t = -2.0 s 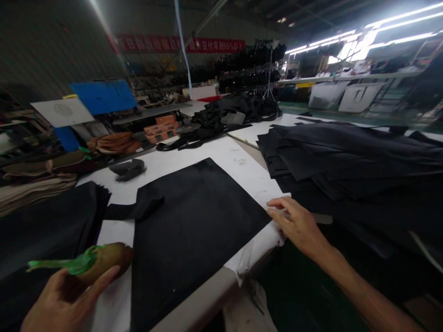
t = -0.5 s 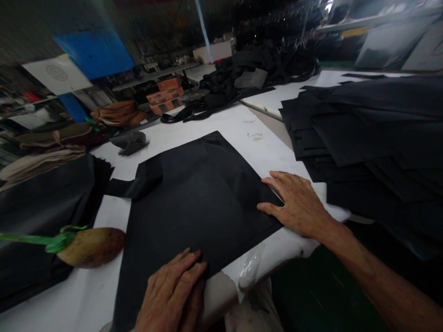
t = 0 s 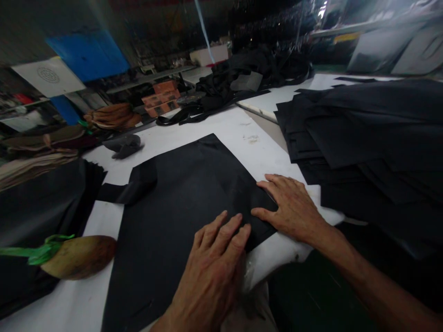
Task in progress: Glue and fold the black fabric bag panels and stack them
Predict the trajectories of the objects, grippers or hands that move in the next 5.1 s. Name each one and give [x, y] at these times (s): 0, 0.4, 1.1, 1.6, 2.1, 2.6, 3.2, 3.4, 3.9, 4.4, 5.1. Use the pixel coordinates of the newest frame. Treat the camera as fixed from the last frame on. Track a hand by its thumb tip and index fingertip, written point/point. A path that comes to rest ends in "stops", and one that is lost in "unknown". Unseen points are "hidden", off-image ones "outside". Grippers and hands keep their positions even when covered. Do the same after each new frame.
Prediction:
black fabric strip: [134, 191] [134, 191] [134, 191] [134, 191] [134, 191] [134, 191] [137, 212] [130, 221] [128, 263] [123, 260] [111, 264]
left hand: [231, 254]/[251, 230] [250, 255]/[259, 235] [247, 256]/[258, 241] [239, 262]/[252, 253] outside/[116, 331] outside outside/[73, 328] outside/[71, 328] outside/[83, 318] outside/[96, 326] outside/[109, 326]
right hand: [253, 210]/[258, 186] [305, 184]/[290, 179] [293, 218]/[275, 226] [296, 215]/[287, 225] [286, 215]/[273, 202] [140, 205]/[141, 188] [132, 229]/[130, 213] [137, 243]/[136, 237] [142, 265]/[130, 267] [160, 277]/[149, 281] [166, 307]/[146, 309]

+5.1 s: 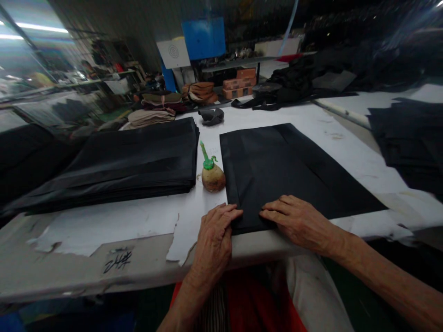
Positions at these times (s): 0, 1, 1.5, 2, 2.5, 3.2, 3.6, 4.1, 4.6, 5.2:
black fabric strip: [239, 182] [240, 180] [239, 180] [238, 178] [238, 178] [238, 178] [242, 183] [250, 178] [249, 186] [247, 183]
left hand: [228, 221]/[242, 213] [227, 224]/[246, 218] [228, 223]/[246, 219] [245, 241]/[256, 227] [246, 239]/[255, 228] [222, 216]/[225, 208] [237, 198]/[231, 197] [253, 201]/[234, 211] [251, 205]/[239, 213] [258, 204]/[239, 212]
right hand: [275, 219]/[259, 216] [283, 213]/[265, 215] [278, 218]/[264, 224] [282, 224]/[264, 224] [280, 227]/[260, 223] [292, 218]/[277, 224] [293, 217]/[279, 222] [366, 175]/[354, 166] [323, 195]/[311, 189] [377, 173]/[375, 172]

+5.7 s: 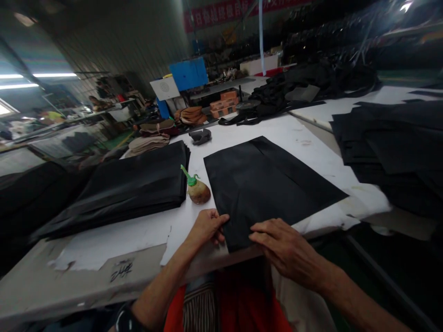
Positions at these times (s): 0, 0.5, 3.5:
black fabric bag panel: [262, 184] [261, 183] [284, 218]
black fabric strip: [224, 194] [223, 194] [233, 209]
right hand: [263, 243]/[249, 238] [260, 231]/[253, 224] [400, 274]/[390, 252]

